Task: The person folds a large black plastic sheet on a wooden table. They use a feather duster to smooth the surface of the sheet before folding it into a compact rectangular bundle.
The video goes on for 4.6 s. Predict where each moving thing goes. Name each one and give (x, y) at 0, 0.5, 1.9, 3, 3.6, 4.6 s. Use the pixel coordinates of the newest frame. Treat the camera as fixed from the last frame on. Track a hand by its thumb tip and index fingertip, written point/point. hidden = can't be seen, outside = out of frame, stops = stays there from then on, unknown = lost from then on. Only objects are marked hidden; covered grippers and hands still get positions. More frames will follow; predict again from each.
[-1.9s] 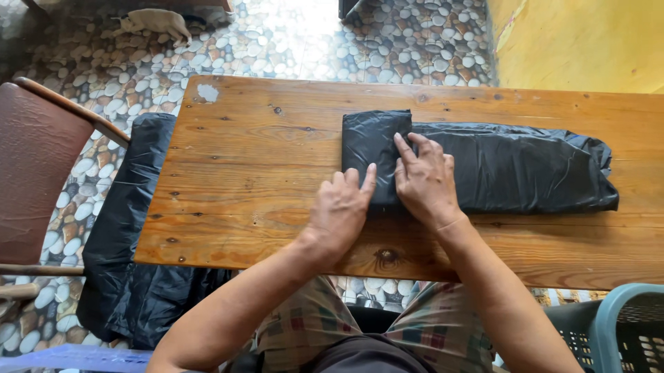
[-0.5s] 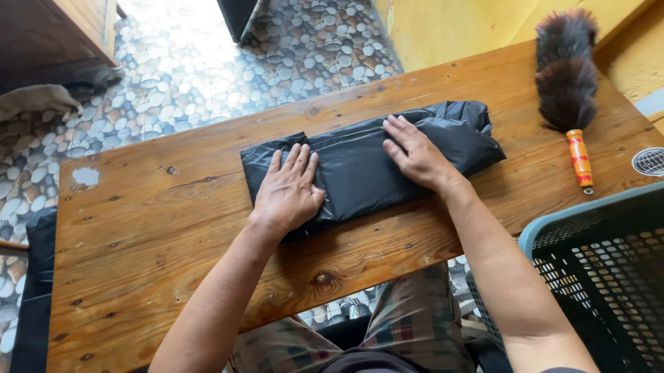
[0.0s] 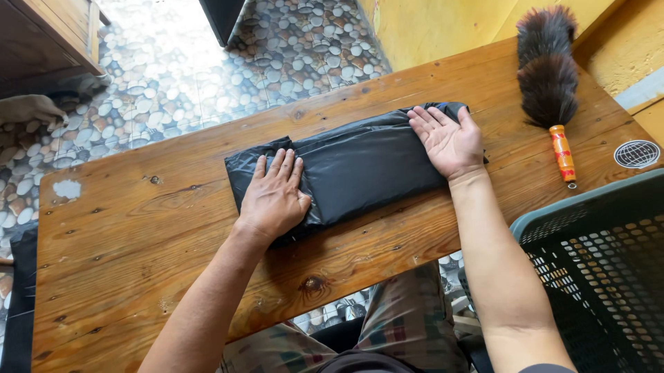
black plastic sheet: (358, 173) (352, 171) (356, 170) (361, 169) (363, 160) (310, 179)
left hand: (302, 195)/(300, 161) (303, 195)/(298, 160) (314, 191)/(313, 163) (314, 190)/(313, 163) (314, 190)/(313, 162) (305, 189)/(294, 162)
right hand: (465, 106)/(429, 106) (490, 110)/(442, 103) (469, 185)/(467, 178) (394, 171)/(409, 170) (403, 172)/(421, 147) (371, 195)/(338, 171)

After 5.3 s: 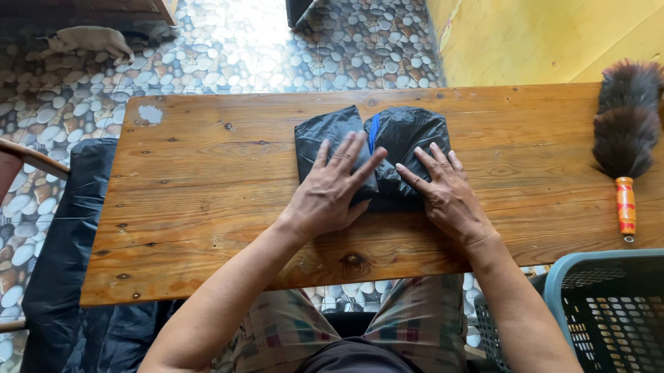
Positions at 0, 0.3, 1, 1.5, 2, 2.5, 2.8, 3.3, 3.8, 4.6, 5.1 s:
left hand: (368, 204)/(384, 149) (363, 215)/(379, 178) (360, 212)/(372, 153) (363, 215)/(372, 163) (366, 219)/(372, 170) (363, 218)/(370, 168) (361, 215)/(369, 165) (374, 221)/(370, 169) (366, 193)/(368, 163) (365, 198)/(364, 163) (366, 198)/(373, 167)
right hand: (430, 191)/(396, 168) (418, 194)/(398, 167) (370, 169)/(363, 148) (370, 173)/(362, 148) (386, 140)/(394, 116) (373, 154)/(381, 131) (370, 157)/(372, 131) (368, 161)/(366, 135) (370, 164)/(367, 141) (426, 176)/(451, 163) (381, 186)/(406, 159)

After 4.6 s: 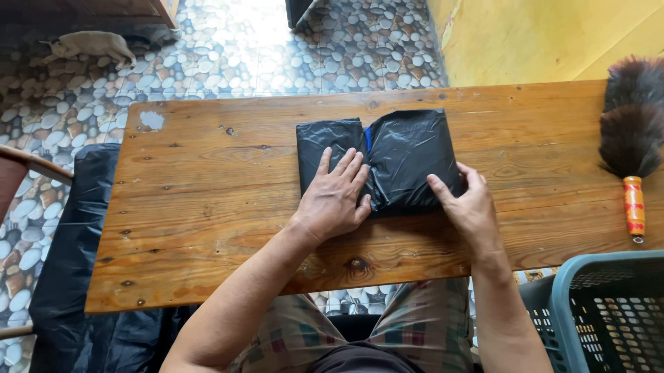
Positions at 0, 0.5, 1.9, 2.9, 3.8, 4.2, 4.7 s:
black plastic sheet: (378, 164) (374, 159) (367, 163) (349, 209) (345, 202) (344, 200) (344, 194)
left hand: (369, 201)/(367, 166) (369, 202)/(376, 170) (347, 165)/(325, 126) (351, 168)/(338, 172) (353, 186)/(333, 156) (355, 187)/(333, 154) (333, 163)/(288, 140)
right hand: (429, 178)/(455, 165) (385, 190)/(409, 162) (382, 154)/(388, 150) (348, 156)/(346, 144) (337, 151)/(347, 161) (339, 150)/(350, 161) (353, 146)/(360, 156)

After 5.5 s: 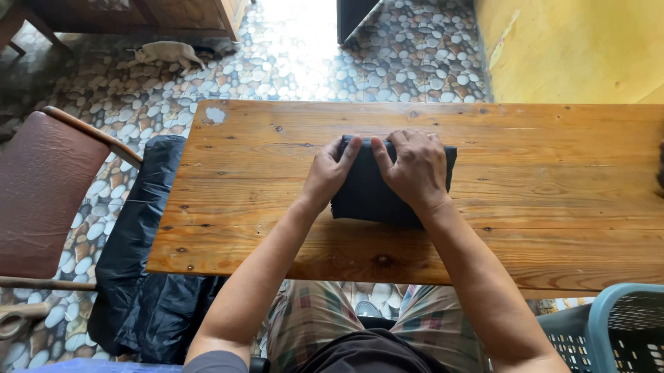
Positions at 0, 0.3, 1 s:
left hand: (361, 137)/(364, 145) (360, 138)/(361, 147) (368, 165)/(351, 168)
right hand: (371, 144)/(390, 142) (368, 143)/(387, 144) (378, 129)/(381, 144)

